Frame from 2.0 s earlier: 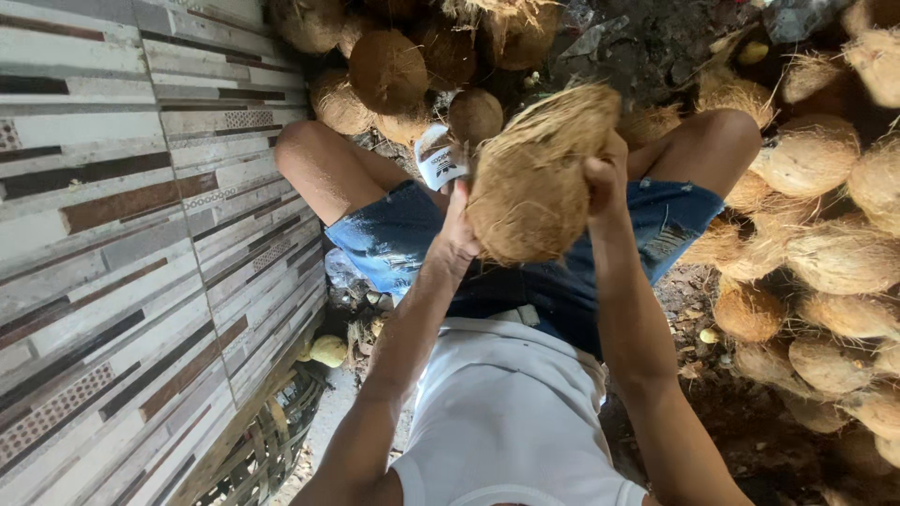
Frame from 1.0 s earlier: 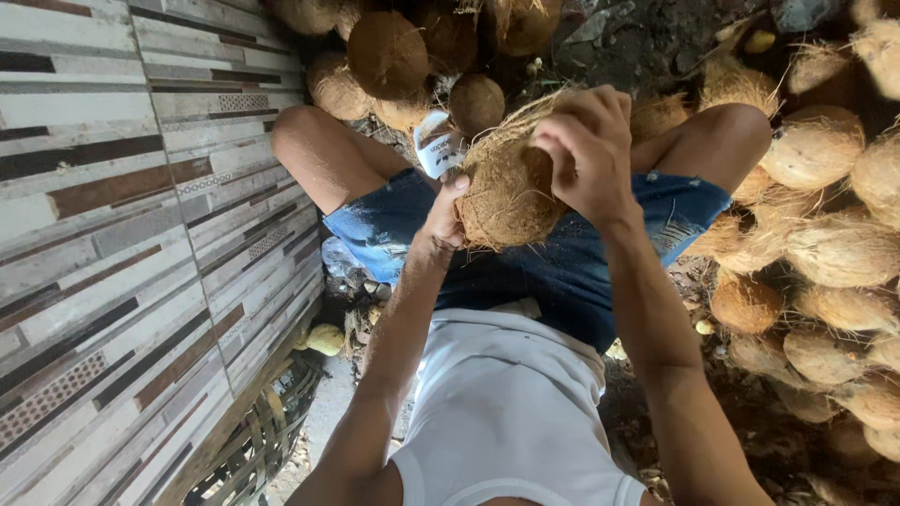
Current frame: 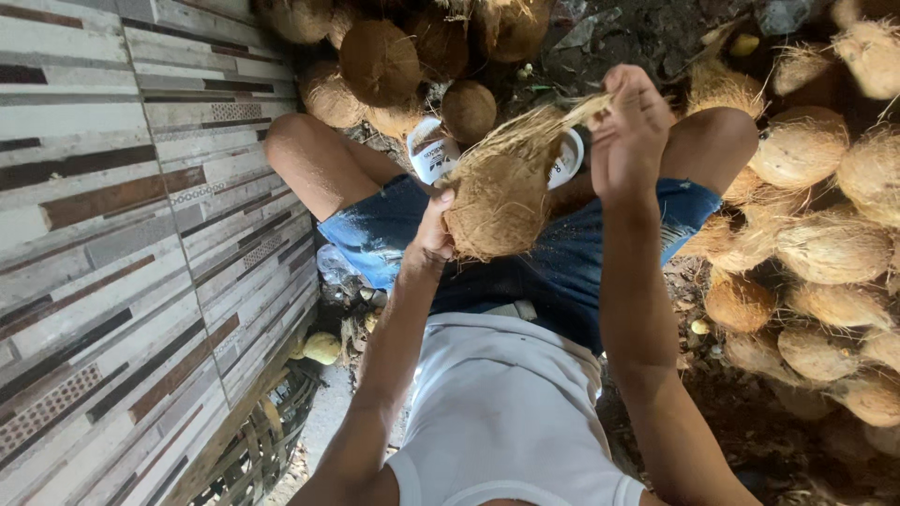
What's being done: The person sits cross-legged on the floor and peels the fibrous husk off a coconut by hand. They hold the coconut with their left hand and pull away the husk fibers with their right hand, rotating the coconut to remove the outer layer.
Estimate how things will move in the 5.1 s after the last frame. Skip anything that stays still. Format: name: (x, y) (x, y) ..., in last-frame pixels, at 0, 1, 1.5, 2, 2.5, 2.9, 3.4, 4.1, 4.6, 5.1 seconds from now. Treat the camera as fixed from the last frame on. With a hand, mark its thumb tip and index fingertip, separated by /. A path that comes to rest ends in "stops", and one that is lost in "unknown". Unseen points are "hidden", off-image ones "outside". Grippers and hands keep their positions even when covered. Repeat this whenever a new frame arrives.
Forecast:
brown coconut with fibrous husk tuft: (501, 191) (483, 190) (495, 192) (506, 190) (503, 185) (507, 183) (507, 182) (507, 193) (505, 178) (502, 177)
left hand: (454, 202)/(475, 175) (431, 201)/(459, 176) (451, 202)/(471, 173) (482, 243)/(473, 193) (468, 202)/(465, 144) (474, 193)/(464, 156) (479, 198)/(479, 143) (483, 201)/(487, 149) (469, 191)/(475, 137) (476, 200)/(473, 136)
right hand: (628, 88)/(610, 99) (536, 139)/(533, 108) (551, 116)/(555, 135) (568, 136)/(568, 147) (541, 133)/(547, 111) (553, 116)/(571, 134) (532, 132)/(537, 103) (539, 134)/(540, 157) (568, 122)/(594, 160) (547, 119)/(561, 162)

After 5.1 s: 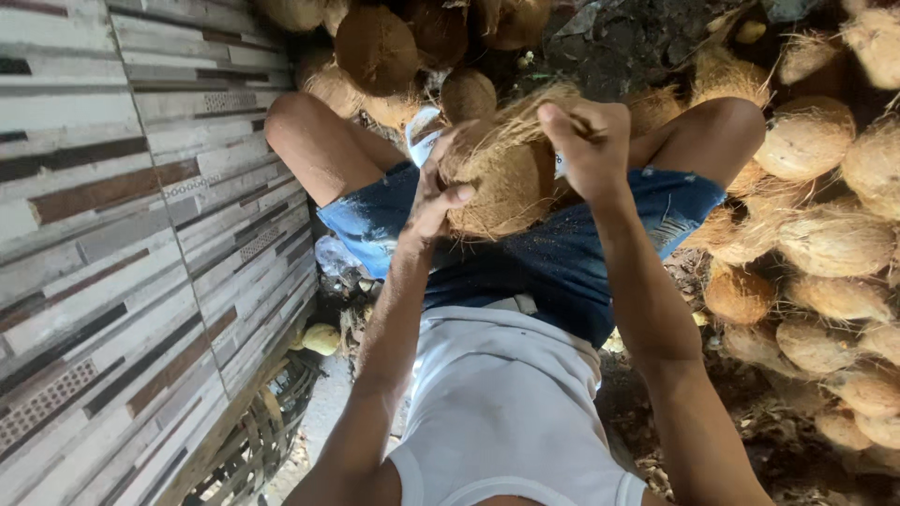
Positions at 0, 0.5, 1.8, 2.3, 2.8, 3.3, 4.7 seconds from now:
left hand: (475, 195)/(473, 130) (493, 198)/(482, 118) (453, 191)/(456, 135) (451, 190)/(464, 134) (465, 187)/(453, 144) stops
right hand: (549, 114)/(563, 158) (587, 112)/(596, 153) (659, 59)/(653, 72) (522, 132)/(526, 101) (611, 76)/(594, 77) (521, 135)/(530, 115) (562, 114)/(557, 111)

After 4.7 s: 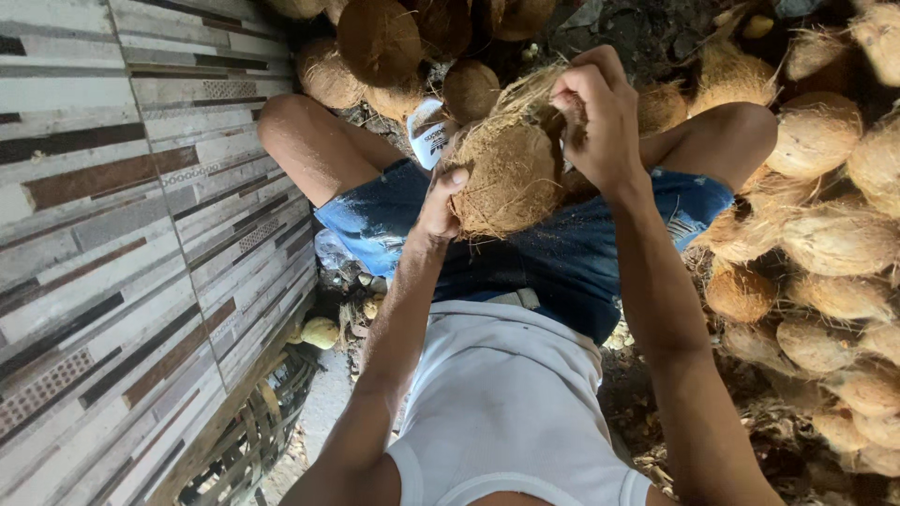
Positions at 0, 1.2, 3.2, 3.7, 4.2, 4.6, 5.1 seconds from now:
brown coconut with fibrous husk tuft: (505, 167) (498, 170) (405, 130) (462, 150) (481, 153) (483, 149) (493, 160)
left hand: (464, 180)/(459, 134) (464, 185)/(453, 140) (388, 170)/(351, 135) (432, 159)/(409, 113) (439, 164)/(444, 110) (439, 161)/(451, 105) (453, 170)/(464, 114)

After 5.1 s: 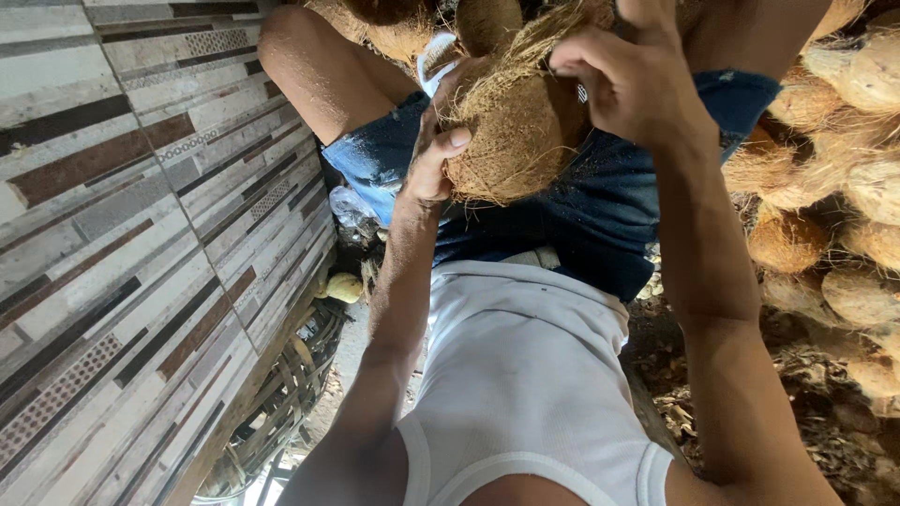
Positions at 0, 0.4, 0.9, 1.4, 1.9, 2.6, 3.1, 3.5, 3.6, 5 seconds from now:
brown coconut with fibrous husk tuft: (512, 122) (511, 119) (514, 120) (523, 108) (514, 100) (513, 75) (493, 79) (492, 82) (493, 84) (506, 101)
left hand: (465, 139)/(478, 65) (463, 139)/(476, 67) (468, 140)/(470, 66) (473, 127)/(485, 53) (473, 119)/(460, 62) (473, 104)/(475, 63) (442, 112)/(450, 67) (445, 105)/(432, 91) (446, 106)/(432, 90) (456, 101)/(455, 51)
right hand: (581, 49)/(567, 75) (589, 56)/(588, 63) (584, 52)/(572, 71) (619, 6)/(611, 15) (558, 22)/(596, 64) outside (610, 32)/(621, 0) (582, 41)/(581, 31) (575, 47)/(578, 33) (580, 14)/(575, 24)

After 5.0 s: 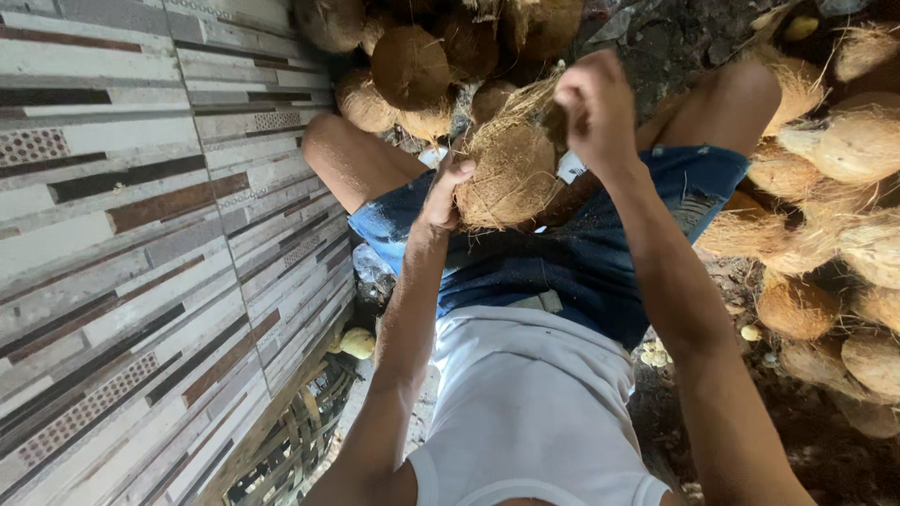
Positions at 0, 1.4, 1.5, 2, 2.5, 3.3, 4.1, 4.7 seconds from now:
brown coconut with fibrous husk tuft: (508, 164) (513, 171) (508, 167) (483, 154) (497, 162) (505, 180) stops
left hand: (465, 162)/(465, 126) (471, 187)/(478, 135) (464, 182)/(466, 138) (439, 179)/(456, 147) (451, 173)/(447, 138) (475, 192)/(485, 138) (471, 183)/(460, 176) (471, 227)/(464, 174)
right hand: (563, 97)/(559, 104) (640, 73)/(625, 75) (699, 42)/(669, 60) (574, 124)/(577, 87) (572, 107)/(568, 120) (525, 115)/(531, 131) (555, 138)/(535, 139) (569, 125)/(556, 137)

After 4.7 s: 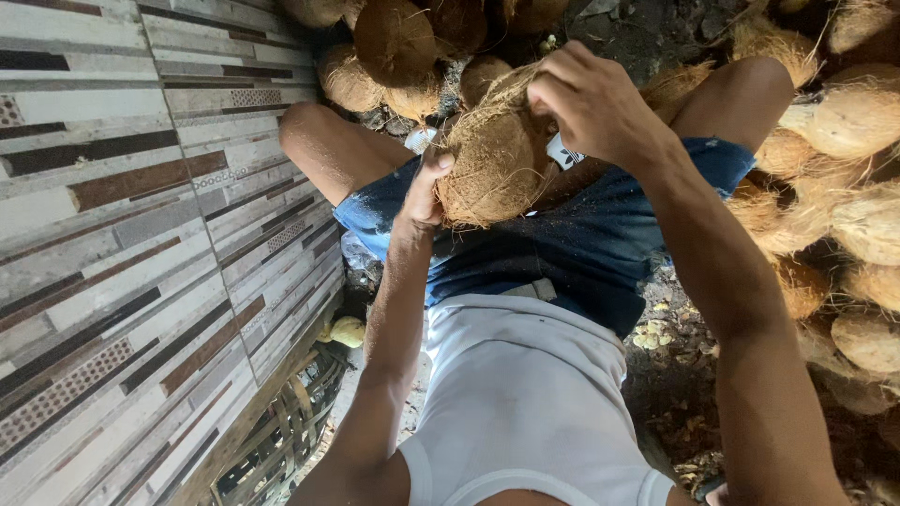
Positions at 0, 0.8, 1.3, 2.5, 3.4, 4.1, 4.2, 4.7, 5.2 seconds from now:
brown coconut with fibrous husk tuft: (491, 155) (495, 156) (495, 146) (489, 148) (464, 129) (481, 141) (482, 141) (487, 144) (495, 148)
left hand: (460, 210)/(452, 155) (457, 174)/(449, 142) (445, 166)/(467, 146) (443, 165)/(461, 115) (415, 159)/(442, 127) (443, 171)/(443, 117) (453, 174)/(445, 122) (454, 171)/(450, 116) (456, 175)/(462, 117)
right hand: (558, 99)/(546, 111) (572, 60)/(561, 78) (593, 60)/(584, 74) (549, 92)/(554, 120) (552, 90)/(549, 95) (544, 92)/(535, 81) (550, 88)/(538, 76) (530, 95)/(542, 95) (589, 51)/(573, 63)

